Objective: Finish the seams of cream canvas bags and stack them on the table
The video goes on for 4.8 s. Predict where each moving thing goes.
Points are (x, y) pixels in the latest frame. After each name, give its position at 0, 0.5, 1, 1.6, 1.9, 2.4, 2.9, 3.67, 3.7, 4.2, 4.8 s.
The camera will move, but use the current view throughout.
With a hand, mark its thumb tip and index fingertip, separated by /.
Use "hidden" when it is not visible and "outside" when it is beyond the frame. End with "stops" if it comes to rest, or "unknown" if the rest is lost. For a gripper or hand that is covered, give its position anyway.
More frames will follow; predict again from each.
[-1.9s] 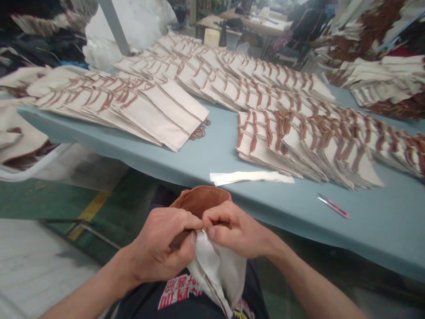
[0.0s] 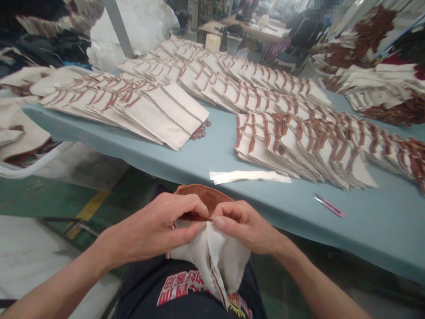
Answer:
cream canvas bag with brown lining: (210, 244) (208, 242) (207, 245) (206, 235) (207, 236) (206, 237) (208, 240) (205, 240) stops
left hand: (199, 224)/(203, 228) (198, 225)/(201, 233) (194, 218)/(187, 235) (192, 222)/(193, 228) (193, 221)/(191, 230) (195, 220)/(200, 224) (197, 218)/(197, 228) (193, 222)/(193, 231) (194, 222)/(194, 232) (192, 217)/(195, 229) (202, 223)/(190, 239)
right hand: (209, 224)/(221, 234) (206, 228)/(211, 234) (204, 228)/(211, 234) (209, 222)/(208, 229) (206, 222)/(207, 231) (205, 225)/(210, 235) (206, 223)/(208, 231) (204, 226)/(206, 233) (205, 226)/(206, 233) (208, 227)/(208, 235) (209, 228)/(212, 237)

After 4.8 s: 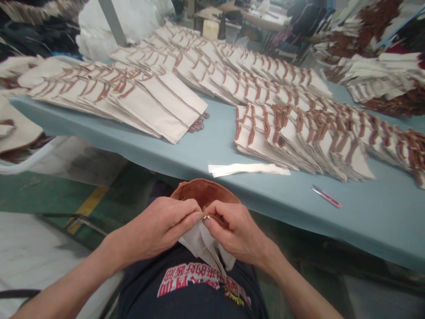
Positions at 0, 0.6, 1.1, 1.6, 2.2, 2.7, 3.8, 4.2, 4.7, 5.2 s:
cream canvas bag with brown lining: (203, 229) (205, 229) (208, 231) (209, 230) (209, 230) (205, 227) (209, 230) (213, 235) (215, 236) (211, 223)
left hand: (201, 215)/(189, 231) (199, 218)/(194, 229) (194, 219)/(192, 232) (197, 221)/(191, 233) (199, 222)/(190, 234) (208, 219)/(190, 233) (209, 226)/(191, 243) (217, 228)/(190, 240) (213, 230)/(192, 240) (213, 225)/(197, 240)
right hand: (208, 220)/(211, 228) (207, 219)/(210, 228) (203, 227)/(208, 230) (207, 216)/(219, 233) (211, 225)/(214, 235) (206, 223)/(212, 230) (212, 217)/(219, 235) (217, 221)/(224, 239) (215, 218)/(225, 238) (226, 200)/(225, 222)

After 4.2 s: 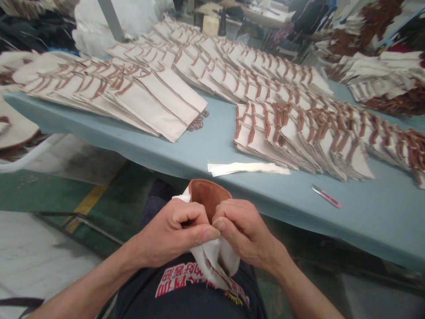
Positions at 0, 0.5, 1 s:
cream canvas bag with brown lining: (211, 236) (213, 237) (210, 224)
right hand: (216, 222)/(223, 240) (214, 218)/(224, 238) (226, 200)/(224, 222)

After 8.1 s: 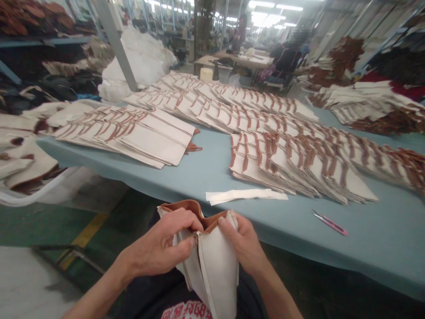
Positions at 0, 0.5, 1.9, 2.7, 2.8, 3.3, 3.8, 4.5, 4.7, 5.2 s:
cream canvas bag with brown lining: (207, 259) (197, 272) (187, 273) (187, 276) (189, 276) (191, 279) (193, 282) (187, 284) (189, 286) (191, 283)
left hand: (193, 236)/(196, 243) (199, 240)/(191, 240) (191, 235)/(188, 246) (194, 238)/(193, 251) (192, 236)/(191, 251) (187, 239)/(186, 251) (180, 241)/(180, 258) (187, 242)/(186, 258) (185, 245)/(187, 261) (184, 244)/(187, 258)
right hand: (217, 216)/(211, 227) (205, 212)/(204, 225) (195, 235)/(193, 218) (191, 236)/(200, 245) (192, 232)/(199, 246) (197, 231)/(203, 251) (194, 237)/(203, 257) (198, 237)/(204, 245) (191, 254)/(204, 253) (194, 248)/(204, 256)

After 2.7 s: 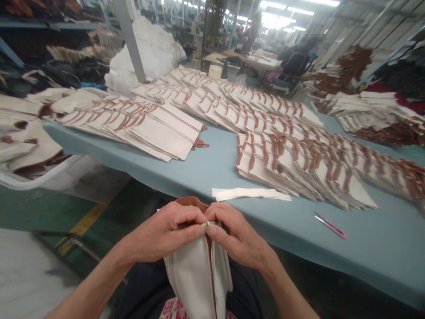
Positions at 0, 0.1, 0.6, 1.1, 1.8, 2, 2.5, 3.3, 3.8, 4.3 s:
cream canvas bag with brown lining: (201, 264) (202, 264) (203, 268) (207, 270) (202, 271) (203, 273) (205, 271) (208, 273) (198, 273) (200, 273)
left hand: (207, 228)/(205, 242) (204, 227)/(203, 241) (198, 230)/(197, 241) (193, 231)/(193, 247) (201, 231)/(200, 247) (199, 235)/(200, 250) (196, 234)/(200, 247) (198, 256)/(195, 274) (192, 241)/(194, 253) (196, 234)/(193, 245)
right hand: (206, 226)/(211, 237) (207, 222)/(210, 237) (209, 222)/(214, 242) (208, 228)/(215, 248) (213, 228)/(217, 236) (204, 243)/(216, 244) (207, 238)/(216, 247) (212, 241)/(222, 258) (208, 249)/(210, 257) (210, 234)/(210, 244)

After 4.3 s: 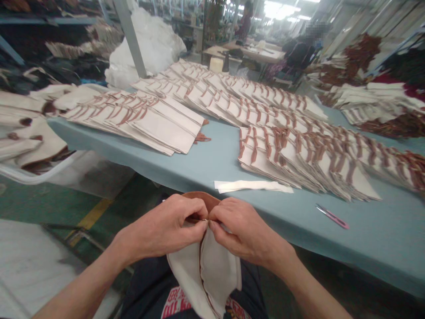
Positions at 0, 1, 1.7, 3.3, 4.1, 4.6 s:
cream canvas bag with brown lining: (204, 257) (200, 258) (207, 255) (225, 247) stops
left hand: (200, 221)/(197, 231) (210, 229)/(205, 241) (199, 215)/(195, 223) (209, 219)/(211, 229) (208, 211)/(210, 221) (207, 226)/(219, 223)
right hand: (213, 222)/(213, 231) (217, 224)/(214, 230) (215, 213)/(214, 219) (220, 224)/(223, 226) (218, 211)/(221, 221) (221, 218)/(222, 227)

